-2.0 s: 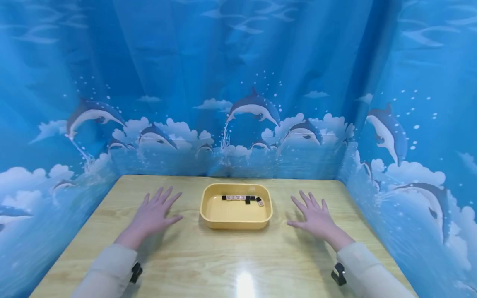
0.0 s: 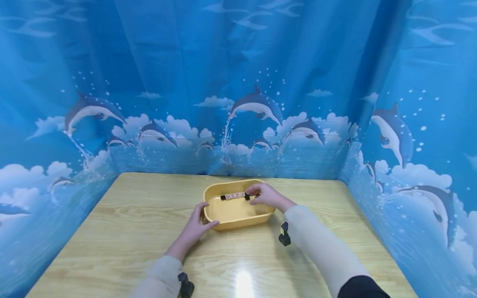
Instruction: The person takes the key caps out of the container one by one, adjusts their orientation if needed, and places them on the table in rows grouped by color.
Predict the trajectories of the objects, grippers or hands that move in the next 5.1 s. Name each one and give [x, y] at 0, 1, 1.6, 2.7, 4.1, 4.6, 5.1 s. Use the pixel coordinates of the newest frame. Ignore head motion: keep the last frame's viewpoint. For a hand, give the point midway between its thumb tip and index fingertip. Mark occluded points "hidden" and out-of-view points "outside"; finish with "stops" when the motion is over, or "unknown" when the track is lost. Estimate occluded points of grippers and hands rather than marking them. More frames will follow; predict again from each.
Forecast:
black key cap: [247, 198] [243, 195] [243, 201] [258, 211] [261, 228] stops
right hand: [247, 197] [241, 197] [242, 204] [255, 213] [259, 230] stops

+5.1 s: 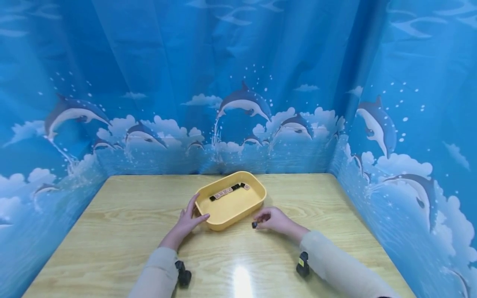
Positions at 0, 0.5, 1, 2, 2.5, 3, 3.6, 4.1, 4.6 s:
black key cap: [243, 185] [243, 185] [243, 185] [242, 186] [242, 187] [245, 191] [247, 191] [253, 186] [260, 191]
right hand: [254, 224] [255, 206] [248, 188] [238, 187] [238, 189] [244, 194] [246, 193] [250, 190] [257, 193]

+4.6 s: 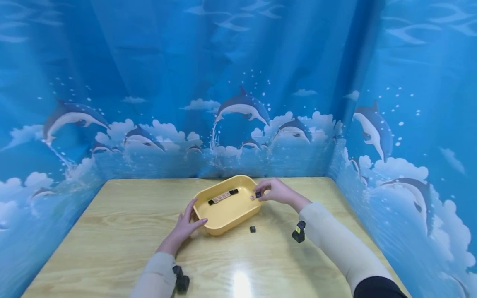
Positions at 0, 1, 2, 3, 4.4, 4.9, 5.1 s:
black key cap: [258, 195] [262, 223] [258, 227] stops
right hand: [255, 196] [261, 225] [257, 229] [256, 229] [244, 196] [237, 191] [234, 192]

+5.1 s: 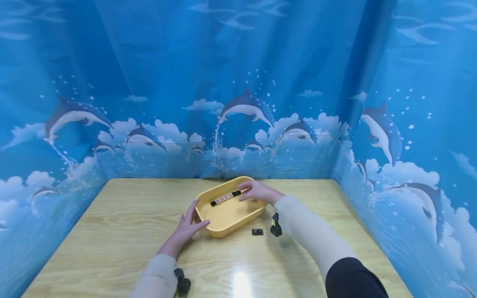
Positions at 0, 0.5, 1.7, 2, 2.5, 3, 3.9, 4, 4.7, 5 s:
black key cap: [238, 193] [239, 192] [240, 205] [241, 204] [248, 203] [260, 204] [269, 223] [268, 224] [267, 230] [267, 230]
right hand: [237, 194] [235, 196] [239, 210] [239, 208] [246, 204] [258, 206] [268, 225] [267, 226] [264, 230] [264, 231]

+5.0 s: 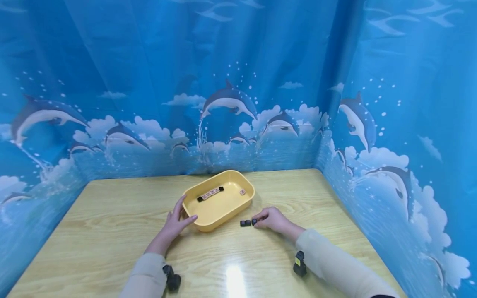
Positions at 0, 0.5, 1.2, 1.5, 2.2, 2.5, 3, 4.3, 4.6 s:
black key cap: [221, 189] [221, 189] [221, 189] [221, 189] [221, 189] [221, 189] [220, 190] [224, 201] [225, 201]
right hand: [252, 223] [251, 223] [251, 223] [251, 217] [234, 194] [225, 193] [220, 194] [223, 206] [224, 206]

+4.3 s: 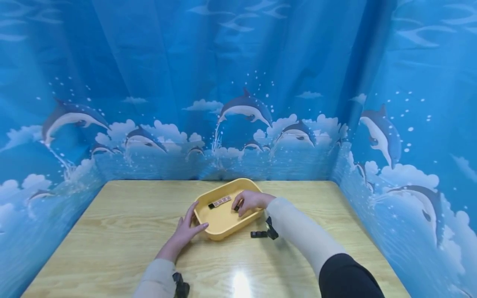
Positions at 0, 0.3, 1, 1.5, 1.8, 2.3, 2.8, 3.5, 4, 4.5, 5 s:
black key cap: [236, 209] [237, 209] [249, 207] [263, 214] [268, 221] [271, 228] [271, 231] stops
right hand: [235, 213] [236, 213] [246, 210] [261, 216] [266, 223] [269, 229] [269, 233] stops

